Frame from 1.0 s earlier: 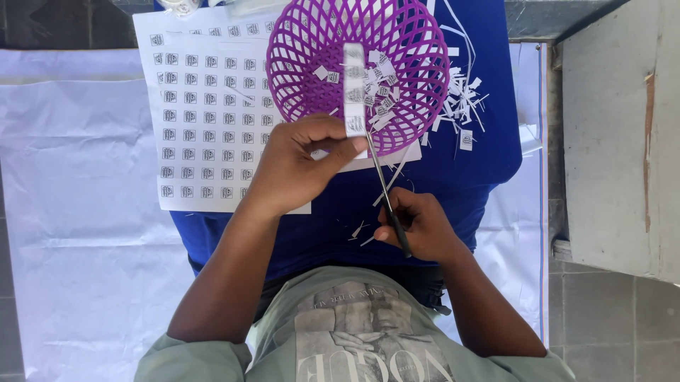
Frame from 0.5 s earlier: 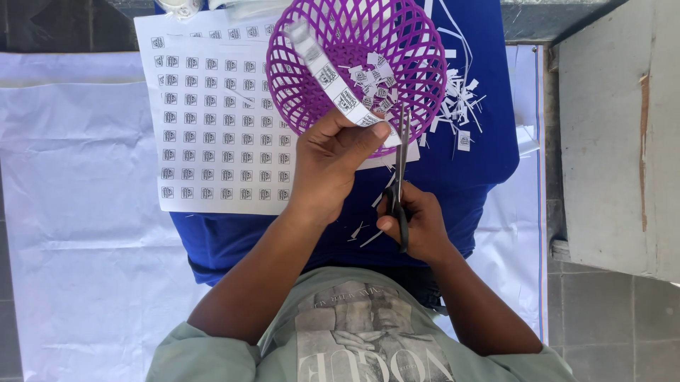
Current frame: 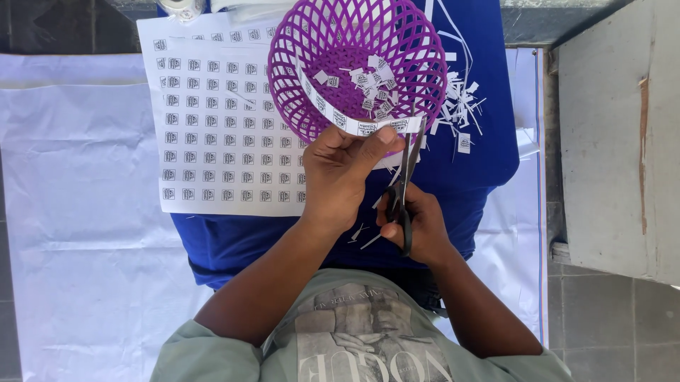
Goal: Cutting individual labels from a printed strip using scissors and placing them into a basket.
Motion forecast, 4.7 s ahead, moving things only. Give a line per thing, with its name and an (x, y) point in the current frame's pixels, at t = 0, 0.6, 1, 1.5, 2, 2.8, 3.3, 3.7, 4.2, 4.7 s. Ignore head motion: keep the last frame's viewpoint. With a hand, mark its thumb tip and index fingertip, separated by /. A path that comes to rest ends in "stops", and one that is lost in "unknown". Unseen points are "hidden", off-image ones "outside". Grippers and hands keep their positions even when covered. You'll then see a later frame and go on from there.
black-handled scissors: (404, 183) (418, 182) (420, 182) (423, 181) (422, 179) (423, 178) (423, 178) (413, 182) (433, 183) (515, 181)
printed label strip: (342, 121) (360, 136) (362, 141) (363, 143) (363, 144) (364, 144) (368, 129) (367, 112) (389, 138) (414, 156)
left hand: (393, 136)/(383, 134) (411, 152)/(401, 147) (405, 161)/(396, 153) (403, 165)/(395, 158) (403, 165)/(395, 159) (409, 160)/(399, 156) (402, 145)/(394, 145) (384, 140)/(387, 123) (385, 150)/(389, 131) (416, 178)/(416, 143)
right hand: (376, 228)/(378, 207) (390, 237)/(389, 209) (393, 236)/(391, 210) (396, 237)/(392, 211) (396, 237)/(395, 214) (396, 234)/(399, 216) (399, 232)/(400, 213) (393, 233)/(397, 218) (404, 228)/(403, 211) (414, 188)/(438, 178)

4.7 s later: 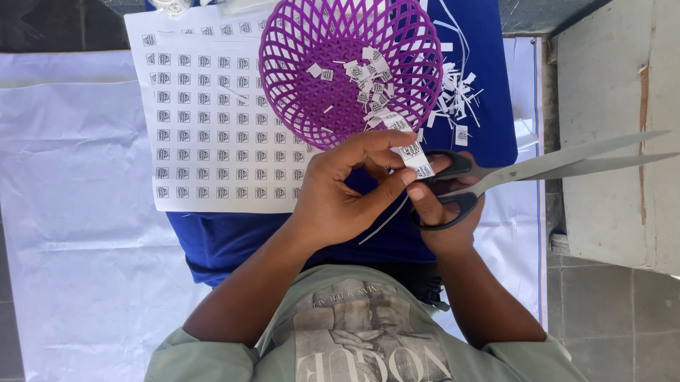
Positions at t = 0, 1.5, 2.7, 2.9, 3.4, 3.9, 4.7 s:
black-handled scissors: (512, 173) (439, 160) (414, 186) (415, 189) (417, 187) (419, 185) (418, 182)
printed label strip: (408, 149) (371, 137) (375, 158) (376, 160) (377, 163) (380, 160) (375, 156)
left hand: (411, 171)/(410, 135) (371, 132)/(377, 133) (395, 154)/(400, 137) (397, 155)/(402, 139) (399, 160)/(405, 144) (402, 156)/(408, 142) (399, 149)/(406, 137)
right hand: (411, 181)/(435, 171) (394, 218)/(404, 187) (403, 255)/(394, 212) (406, 255)/(395, 211) (408, 254)/(395, 215) stops

